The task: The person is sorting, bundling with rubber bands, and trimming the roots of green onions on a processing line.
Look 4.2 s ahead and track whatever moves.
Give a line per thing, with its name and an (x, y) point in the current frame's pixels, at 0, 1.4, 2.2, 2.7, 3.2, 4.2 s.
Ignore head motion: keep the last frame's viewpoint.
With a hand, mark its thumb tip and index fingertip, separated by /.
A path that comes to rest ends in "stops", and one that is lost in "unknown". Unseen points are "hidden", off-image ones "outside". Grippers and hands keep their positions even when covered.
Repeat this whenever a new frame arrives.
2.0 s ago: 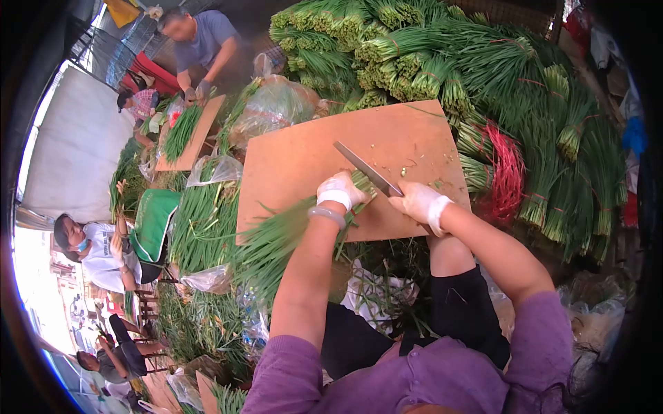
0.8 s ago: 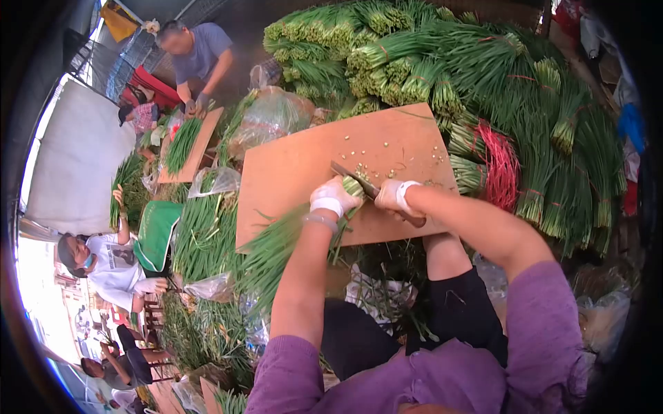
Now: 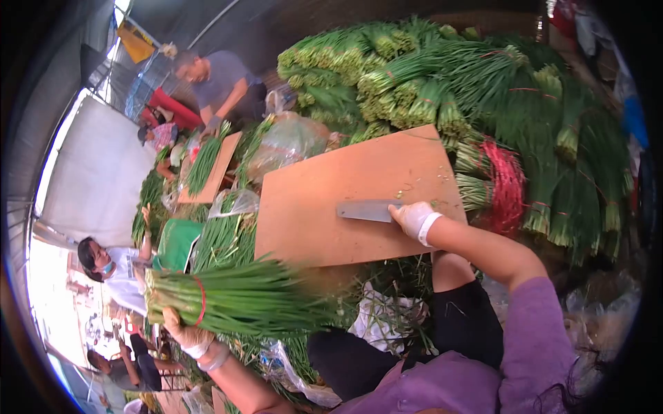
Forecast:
green onion bundle tied with red band: (230, 298) (608, 175) hidden hidden hidden hidden
left hand: (164, 311)/(164, 280) (362, 358)/(364, 344) (347, 393)/(345, 387) (318, 373)/(315, 372) (313, 372)/(310, 377) (321, 372)/(338, 371)
right hand: (404, 223)/(402, 218) (626, 159)/(636, 153) (463, 269)/(456, 263) (484, 283)/(481, 276) (490, 289)/(489, 283) (470, 270)/(469, 267)

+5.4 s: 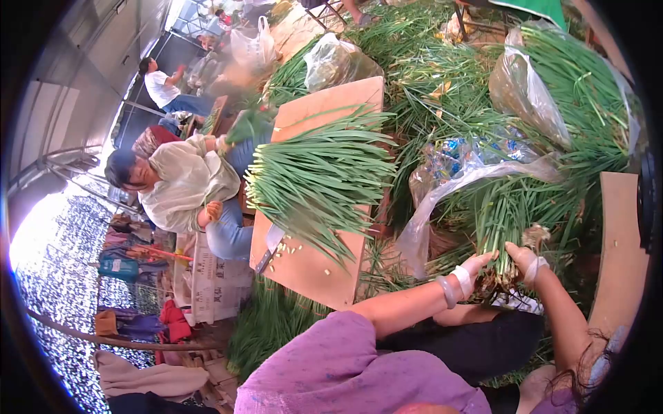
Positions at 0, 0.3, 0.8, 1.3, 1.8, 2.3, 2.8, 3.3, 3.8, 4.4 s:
large loose bunch of untrimmed green onions: (504, 226) (471, 245) (446, 255) hidden (589, 355) (584, 361) (585, 377) (595, 354) hidden (599, 356)
left hand: (494, 252)/(499, 255) (449, 283)/(458, 286) (423, 325)/(435, 293) (544, 405)/(590, 329) (535, 385)/(553, 362) (566, 345)/(565, 334) (572, 372)/(586, 351) (597, 321)/(593, 326) (581, 359)/(580, 358) (583, 374)/(586, 367)
right hand: (506, 243)/(497, 251) (468, 271)/(468, 279) (455, 307)/(453, 291) (576, 369)/(569, 342) (542, 392)/(542, 375) (542, 399)/(541, 388) (555, 407)/(562, 398) unknown

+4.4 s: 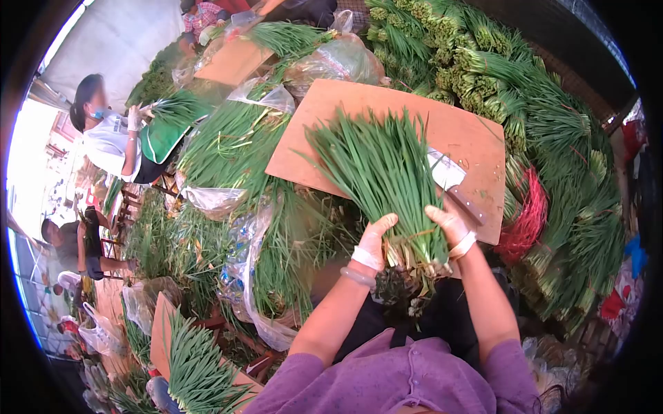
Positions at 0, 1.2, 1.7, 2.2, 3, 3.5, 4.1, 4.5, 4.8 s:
large loose bunch of untrimmed green onions: (392, 191) (421, 160) stops
handful of green onions: hidden (349, 197) (275, 193) (406, 235) (492, 241) (268, 235) (235, 301) (272, 290) (272, 302)
left hand: (397, 215)/(402, 206) (366, 231)/(378, 225) (305, 251)/(313, 232) (382, 327)/(391, 296) (354, 284)/(326, 240) (302, 258)/(296, 218) (146, 265)/(144, 237) (188, 273)/(186, 255) (204, 292)/(204, 280)
right hand: (427, 207)/(430, 185) (432, 199)/(435, 177) (396, 295)/(400, 286) (422, 193)/(394, 179) (490, 205)/(473, 197) (357, 306)/(362, 245) (401, 279)/(395, 254) (394, 337)/(388, 350) (411, 323)/(411, 306)

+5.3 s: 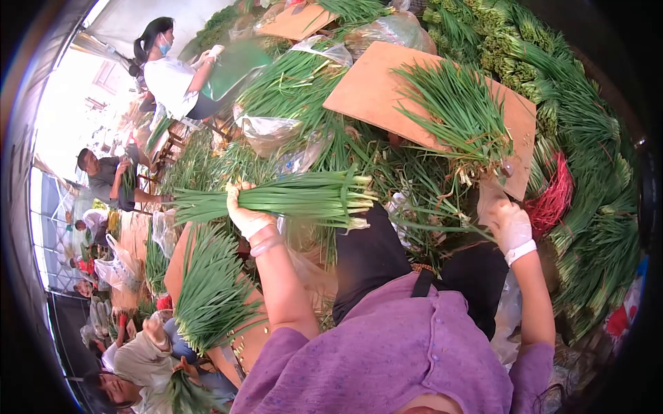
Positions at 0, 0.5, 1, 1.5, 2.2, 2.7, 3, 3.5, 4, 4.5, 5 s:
handful of green onions: (282, 200) (284, 197) (326, 188) (356, 192) (301, 201) (292, 233) (290, 230) (234, 247) (228, 255) (213, 258) (253, 237)
left hand: (238, 183)/(237, 182) (227, 177)/(226, 171) (284, 161)/(284, 161) (278, 167)/(286, 172) (230, 195)/(229, 194) (229, 229)/(231, 218) (237, 226)/(239, 216) (194, 246)/(194, 237) (195, 253)/(194, 247) (201, 247)/(204, 240) (206, 241)/(211, 235)
right hand: (489, 218)/(485, 205) (458, 230)/(459, 230) (407, 207)/(411, 201) (417, 235)/(410, 222) (518, 201)/(514, 193) (401, 208)/(399, 204) (392, 199)/(390, 189) (445, 178)/(448, 156) (440, 188)/(439, 165) (379, 205)/(365, 179) (375, 227)/(376, 225)

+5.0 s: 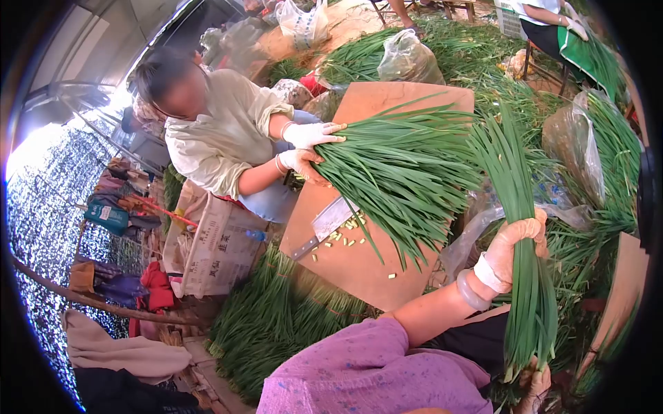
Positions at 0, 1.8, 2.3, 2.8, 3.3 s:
handful of green onions: (523, 248) (530, 267) (562, 293) (581, 346) (590, 349)
left hand: (535, 224)/(538, 222) (535, 216)/(537, 213) (577, 240)/(573, 231) (615, 328)/(620, 311) (622, 313)/(623, 300)
right hand: (536, 373)/(534, 362) (553, 411)/(566, 399) unknown

